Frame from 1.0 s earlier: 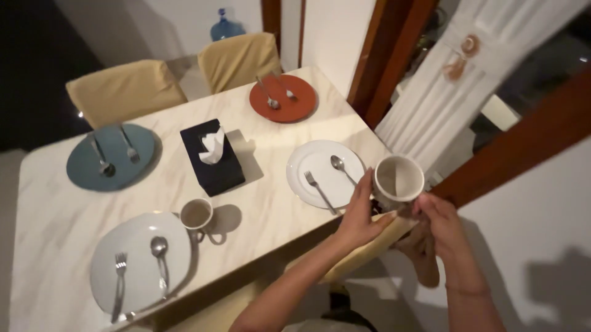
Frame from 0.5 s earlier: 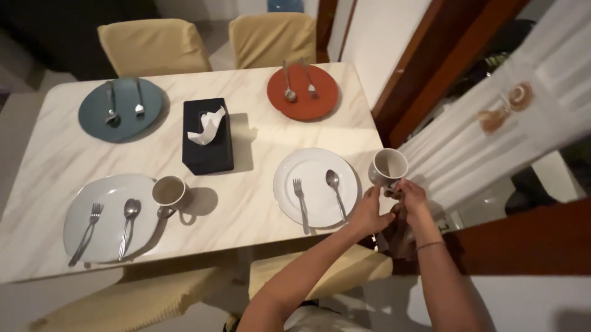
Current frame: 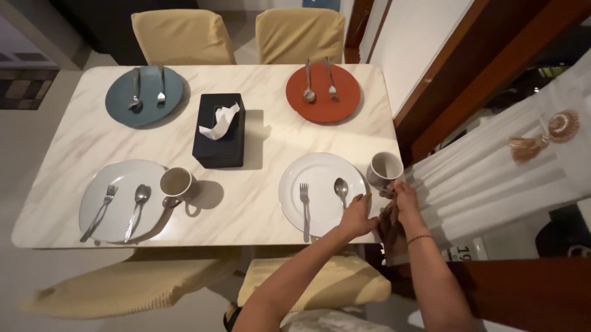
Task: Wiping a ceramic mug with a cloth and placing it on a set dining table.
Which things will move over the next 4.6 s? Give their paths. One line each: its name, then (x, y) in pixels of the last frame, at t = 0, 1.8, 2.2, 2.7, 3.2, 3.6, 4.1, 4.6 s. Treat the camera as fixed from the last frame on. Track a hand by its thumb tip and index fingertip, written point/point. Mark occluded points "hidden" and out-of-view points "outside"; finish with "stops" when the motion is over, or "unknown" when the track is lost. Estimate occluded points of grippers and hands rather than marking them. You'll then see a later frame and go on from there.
brown cloth: (390, 227) (275, 234) outside outside outside outside outside outside
left hand: (380, 219)/(369, 191) (265, 268)/(269, 247) outside outside outside outside outside outside
right hand: (396, 180)/(392, 187) (282, 248)/(281, 231) (126, 323)/(106, 307) outside outside outside outside outside

